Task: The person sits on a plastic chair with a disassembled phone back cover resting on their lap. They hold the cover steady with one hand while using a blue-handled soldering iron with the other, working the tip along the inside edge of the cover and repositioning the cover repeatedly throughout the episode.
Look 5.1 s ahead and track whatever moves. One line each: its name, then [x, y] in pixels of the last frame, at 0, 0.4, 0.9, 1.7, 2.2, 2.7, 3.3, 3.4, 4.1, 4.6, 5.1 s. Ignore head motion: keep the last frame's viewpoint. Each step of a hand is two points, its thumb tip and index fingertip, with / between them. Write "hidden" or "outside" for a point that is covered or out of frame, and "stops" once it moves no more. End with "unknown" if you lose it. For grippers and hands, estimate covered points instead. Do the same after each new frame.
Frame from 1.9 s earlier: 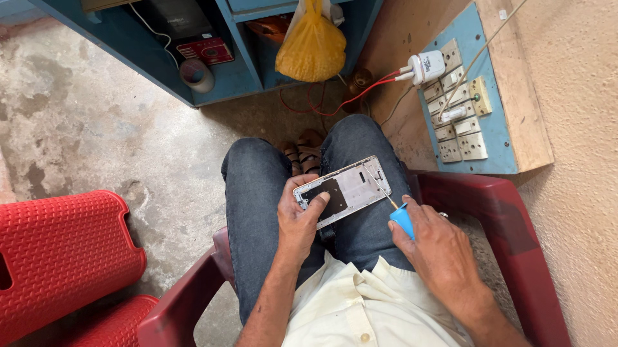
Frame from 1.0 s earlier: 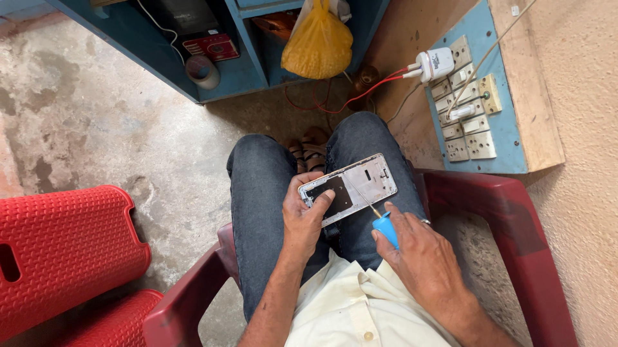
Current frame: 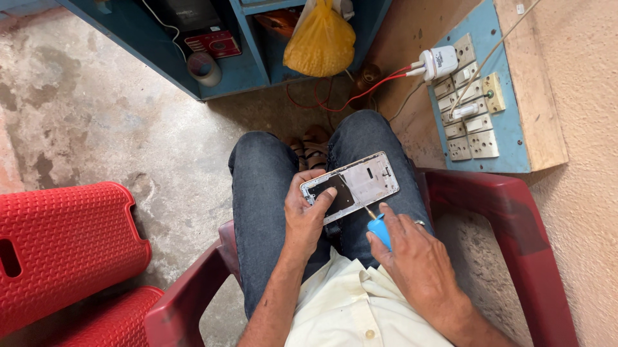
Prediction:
right hand: [372, 238]/[387, 205] [370, 239]/[384, 206] [369, 239]/[382, 205] [374, 234]/[388, 203] [374, 232]/[389, 201] [379, 230]/[393, 201] [380, 229]/[396, 200] [381, 229]/[396, 199] [376, 231]/[390, 202] stops

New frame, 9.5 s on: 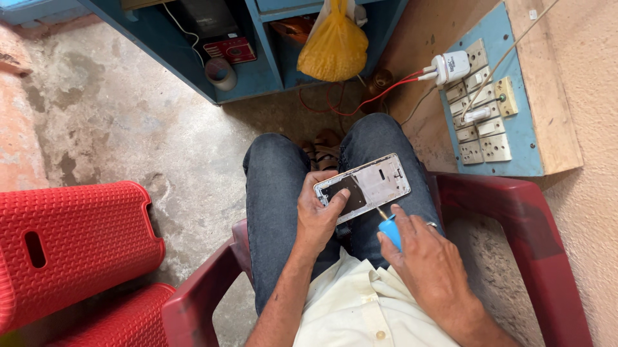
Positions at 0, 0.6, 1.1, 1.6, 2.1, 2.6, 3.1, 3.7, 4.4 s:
white phone cover frame: [362, 189] [362, 189] [362, 189] [362, 189] [361, 189] [361, 188] [361, 189] [360, 187] [353, 180]
blue-handled soldering tool: [390, 231] [389, 232] [392, 232] [392, 233] [386, 233] [388, 232] [392, 231] [430, 219] [433, 250]
left hand: [345, 191]/[336, 176] [345, 192]/[335, 176] [345, 192]/[335, 176] [344, 192]/[335, 177] [345, 191]/[336, 176] [344, 192]/[335, 176] [345, 191]/[334, 176] [343, 188]/[334, 174] [367, 232]/[379, 214]
right hand: [382, 239]/[396, 205] [382, 240]/[396, 206] [384, 240]/[399, 207] [383, 240]/[399, 207] [380, 240]/[396, 209] [381, 239]/[397, 207] [381, 238]/[397, 206] [420, 225]/[427, 196] [427, 261]/[414, 234]

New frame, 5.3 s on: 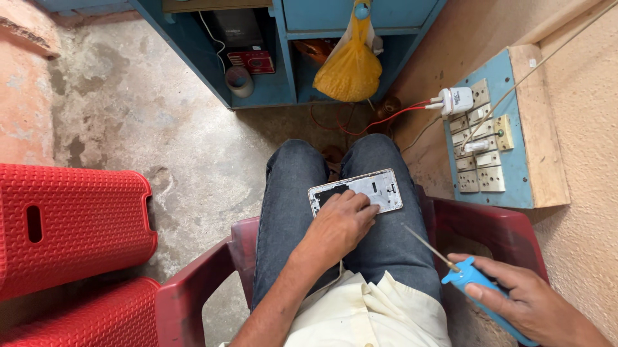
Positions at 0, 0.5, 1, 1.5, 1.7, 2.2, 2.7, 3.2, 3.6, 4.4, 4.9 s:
white phone cover frame: [355, 198] [355, 198] [355, 198] [355, 198] [355, 198] [356, 198] [369, 202] [374, 198] stops
blue-handled soldering tool: [468, 279] [475, 272] [465, 284] [451, 287] [450, 287] [444, 258] [433, 247] [414, 237] stops
left hand: [372, 226]/[378, 211] [374, 215]/[370, 214] [397, 248]/[399, 224] [374, 253]/[375, 249] [361, 240]/[359, 239] [340, 195]/[330, 170] [358, 204]/[357, 200] [364, 211]/[365, 190] stops
right hand: [467, 290]/[453, 263] [472, 283]/[461, 260] [460, 292]/[450, 265] [446, 301]/[432, 271] [448, 301]/[435, 274] [439, 265]/[434, 243] [426, 255]/[431, 226] [405, 247]/[413, 214] stops

